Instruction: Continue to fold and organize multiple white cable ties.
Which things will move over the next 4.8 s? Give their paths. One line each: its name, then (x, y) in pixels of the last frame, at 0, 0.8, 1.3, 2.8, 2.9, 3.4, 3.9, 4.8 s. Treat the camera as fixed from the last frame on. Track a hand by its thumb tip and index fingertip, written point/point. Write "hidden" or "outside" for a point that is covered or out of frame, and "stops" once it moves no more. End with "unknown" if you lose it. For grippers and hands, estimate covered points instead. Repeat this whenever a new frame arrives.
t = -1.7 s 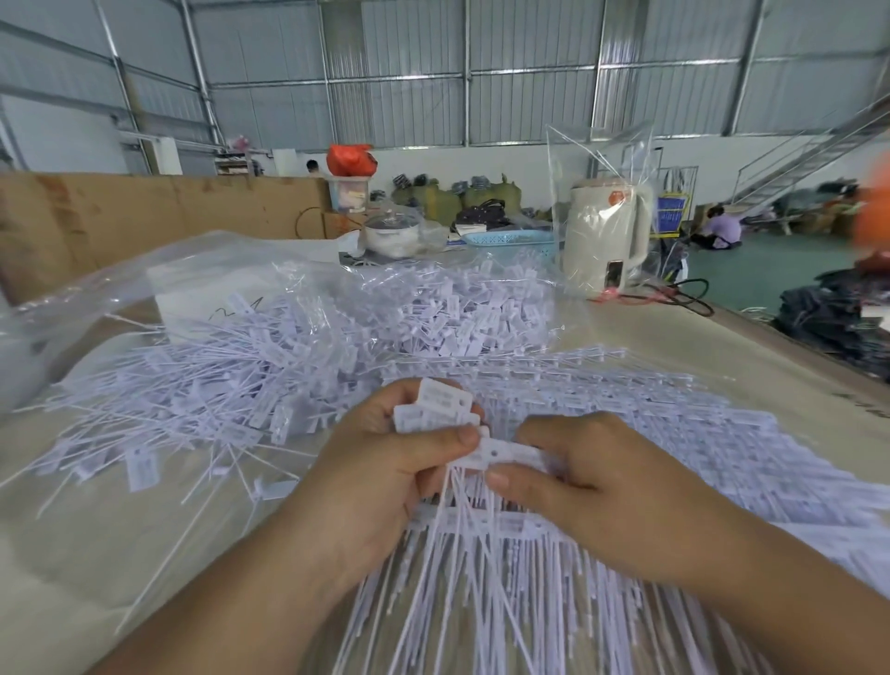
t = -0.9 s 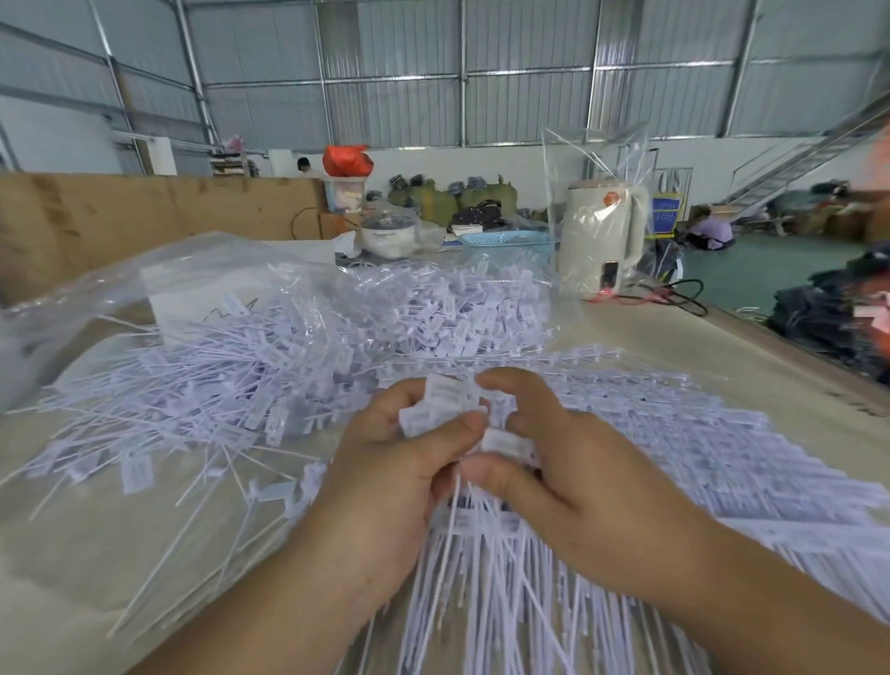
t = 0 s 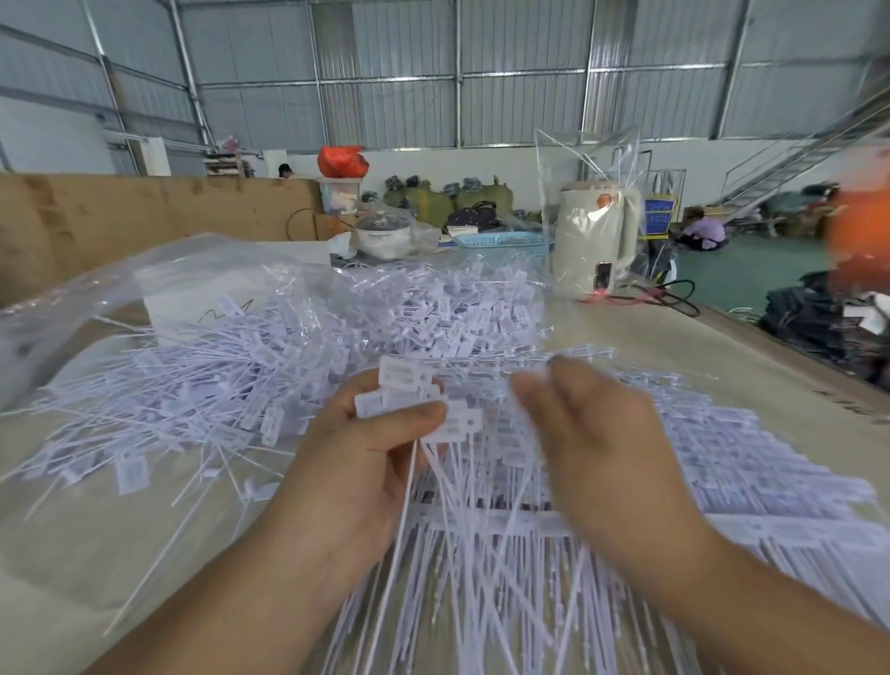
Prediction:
bunch of white cable ties: (434, 425) (444, 444) (442, 427) (509, 399) (507, 401) (365, 361) (316, 377) hidden
strip of white cable ties: (494, 525) (494, 525) (494, 525) (494, 525) (494, 525) (494, 525) (410, 518) (440, 415)
left hand: (447, 419)/(432, 371) (462, 445)/(437, 377) (453, 423)/(429, 375) (564, 516)/(541, 424) (532, 502)/(525, 424) (386, 396)/(412, 364) (327, 421)/(328, 428) (363, 436)/(357, 439)
right hand: (515, 370)/(554, 433) (470, 463)/(486, 506) (495, 389)/(529, 449) (495, 402)/(490, 391) (490, 405)/(491, 390) (454, 503)/(465, 484) (461, 517)/(443, 509) (521, 467)/(502, 445)

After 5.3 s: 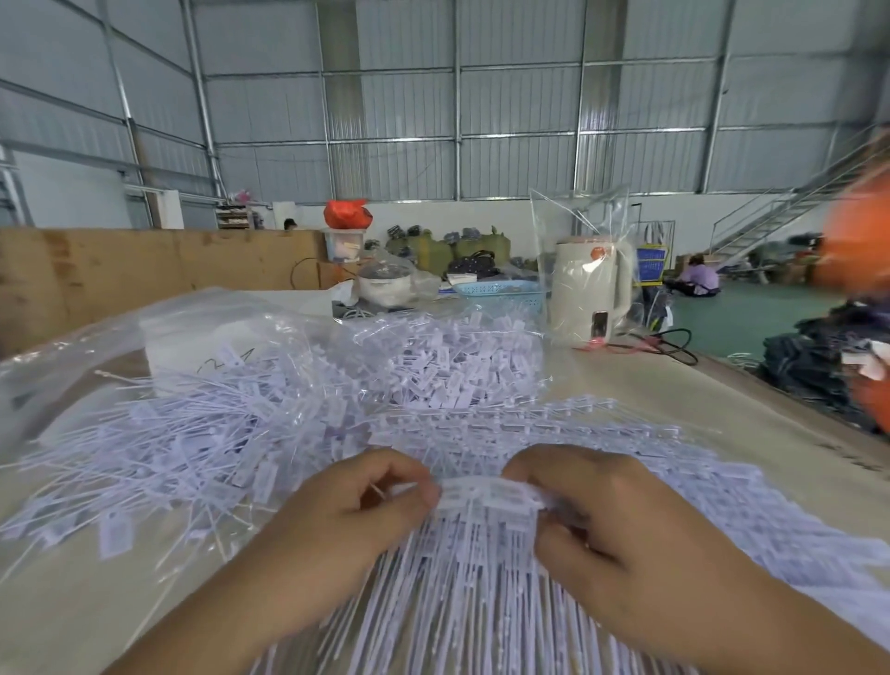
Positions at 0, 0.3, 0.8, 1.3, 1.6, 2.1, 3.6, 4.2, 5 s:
strip of white cable ties: (480, 504) (470, 512) (471, 535) (485, 466) (447, 522) (443, 518) (477, 525) (498, 549) (396, 489)
left hand: (446, 481)/(443, 483) (439, 518)/(436, 513) (463, 502)/(474, 529) (380, 439)/(397, 435) (435, 471)/(465, 497) (435, 466)/(483, 507) (463, 476)/(492, 495) (503, 522)/(513, 536) (386, 434)/(414, 438)
right hand: (535, 518)/(509, 516) (498, 526)/(510, 541) (462, 529)/(490, 562) (498, 443)/(514, 492) (449, 525)/(454, 483) (447, 538)/(453, 478) (468, 536)/(461, 462) (466, 566)/(449, 490) (550, 431)/(567, 469)

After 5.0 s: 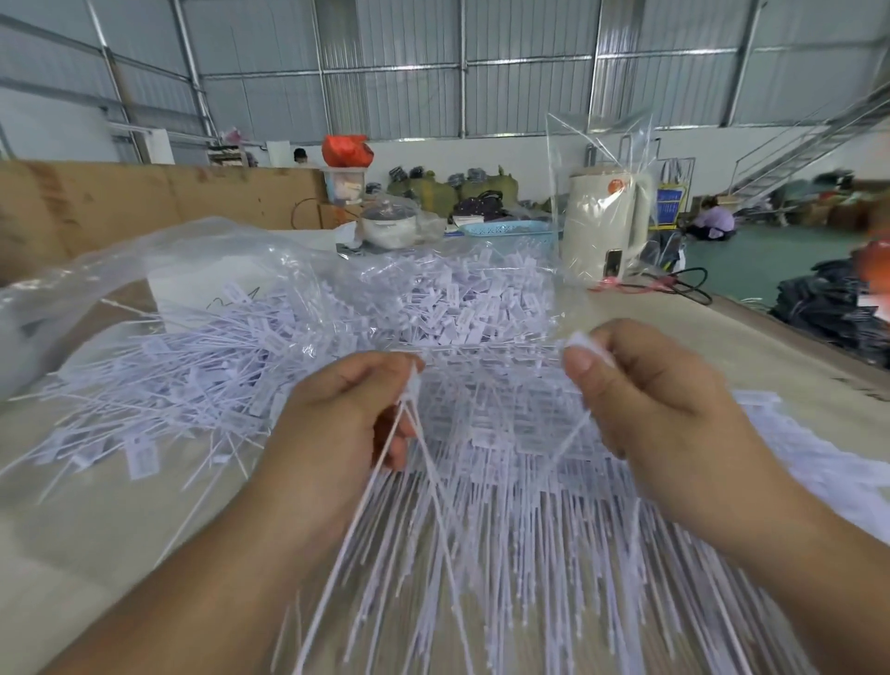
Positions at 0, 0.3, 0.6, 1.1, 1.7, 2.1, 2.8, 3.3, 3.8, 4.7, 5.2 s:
strip of white cable ties: (414, 404) (507, 460) (498, 446) (474, 421) (482, 415) (394, 388) (487, 429) (482, 423) (490, 422) (411, 388) (487, 439)
left hand: (400, 358)/(429, 362) (494, 417)/(533, 420) (492, 417)/(504, 405) (429, 374)/(455, 366) (466, 384)/(482, 362) (395, 362)/(412, 356) (484, 404)/(514, 390) (466, 387)/(485, 380) (493, 386)/(504, 384) (401, 368)/(415, 361) (499, 397)/(503, 405)
right hand: (573, 346)/(586, 387) (488, 475)/(473, 355) (494, 475)/(489, 432) (530, 434)/(571, 453) (511, 406)/(558, 445) (532, 360)/(559, 414) (500, 425)/(498, 372) (513, 423)/(534, 450) (488, 431)/(498, 376) (559, 323)/(574, 363) (472, 464)/(462, 353)

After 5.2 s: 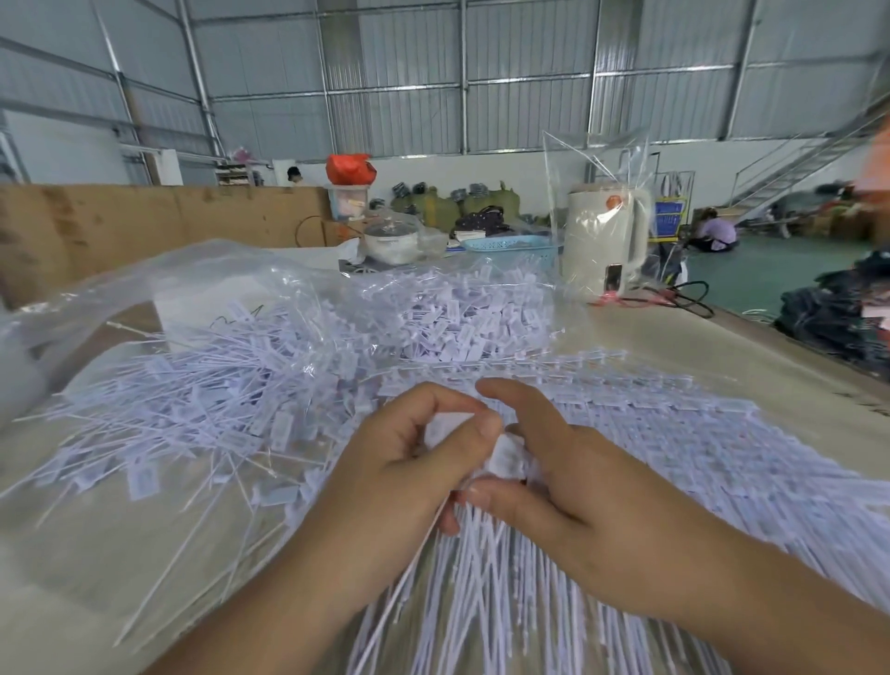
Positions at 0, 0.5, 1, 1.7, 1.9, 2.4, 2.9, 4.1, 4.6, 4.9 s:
strip of white cable ties: (484, 462) (466, 457) (431, 435) (487, 466) (463, 456) (397, 421) (451, 454) (416, 450) (444, 451) (418, 429)
left hand: (495, 419)/(500, 427) (456, 424)/(467, 411) (431, 399)/(441, 389) (519, 452)/(495, 415) (465, 427)/(460, 395) (416, 395)/(415, 378) (524, 452)/(506, 424) (500, 419)/(481, 384) (519, 496)/(438, 339) (447, 446)/(434, 342)
right hand: (468, 488)/(458, 375) (489, 475)/(501, 481) (592, 349)/(593, 391) (461, 483)/(457, 388) (491, 466)/(508, 496) (547, 371)/(575, 412) (469, 479)/(469, 366) (483, 416)/(453, 419) (485, 422)/(459, 434) (480, 437)/(482, 399)

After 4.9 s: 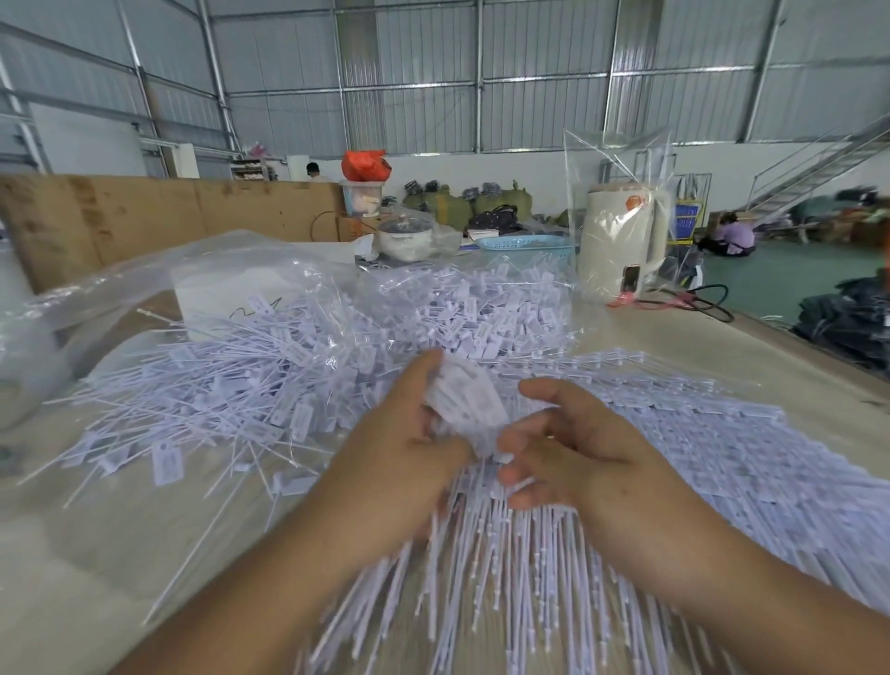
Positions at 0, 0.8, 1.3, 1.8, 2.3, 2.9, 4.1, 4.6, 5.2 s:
strip of white cable ties: (466, 418) (359, 439) (327, 459) stops
strip of white cable ties: hidden (482, 453) (496, 441) (495, 432) (510, 460) (522, 433) (528, 446) (534, 439) (523, 435)
left hand: (471, 441)/(460, 336) (380, 425)/(342, 374) (443, 427)/(445, 391) (466, 427)/(470, 386) (499, 418)/(486, 436) (442, 386)/(470, 409) (484, 421)/(511, 431) (516, 423)/(518, 436) (505, 413)/(519, 419)
right hand: (506, 432)/(507, 395) (528, 465)/(513, 446) (589, 477)/(543, 421) (571, 465)/(514, 436) (502, 475)/(513, 477) (533, 411)/(566, 441) (528, 491)/(524, 367) (540, 464)/(528, 350) (515, 439)/(527, 454)

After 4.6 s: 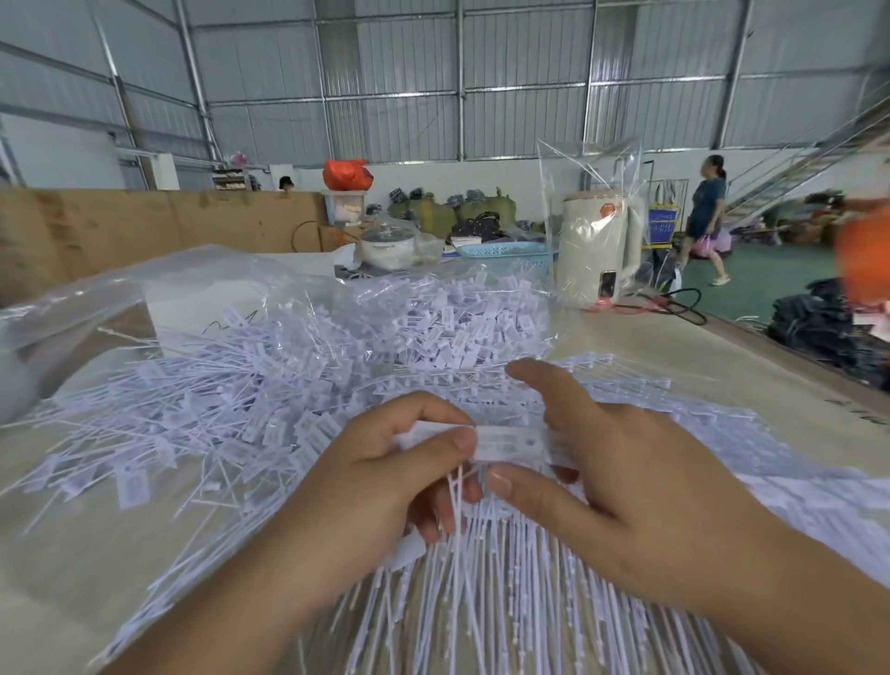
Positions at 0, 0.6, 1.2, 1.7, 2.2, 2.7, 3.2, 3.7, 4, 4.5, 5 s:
strip of white cable ties: (494, 452) (486, 448) (477, 473) (478, 439) (486, 492) (470, 464) (489, 444) (503, 431) (498, 438) (493, 457) (485, 435)
left hand: (477, 436)/(480, 449) (467, 427)/(482, 432) (490, 441)/(462, 467) (454, 403)/(463, 430) (495, 439)/(501, 463) (468, 431)/(452, 432) (479, 450)/(471, 446) (464, 459)/(450, 446) (464, 436)/(447, 433) (502, 447)/(475, 461) (504, 422)/(464, 455)
right hand: (494, 479)/(488, 363) (479, 451)/(491, 466) (476, 470)/(490, 482) (480, 427)/(493, 431) (463, 517)/(456, 381) (495, 487)/(515, 327) (508, 467)/(533, 385) (514, 450)/(536, 403) (507, 456)/(492, 352) (494, 466)/(484, 451) (498, 439)/(521, 476)

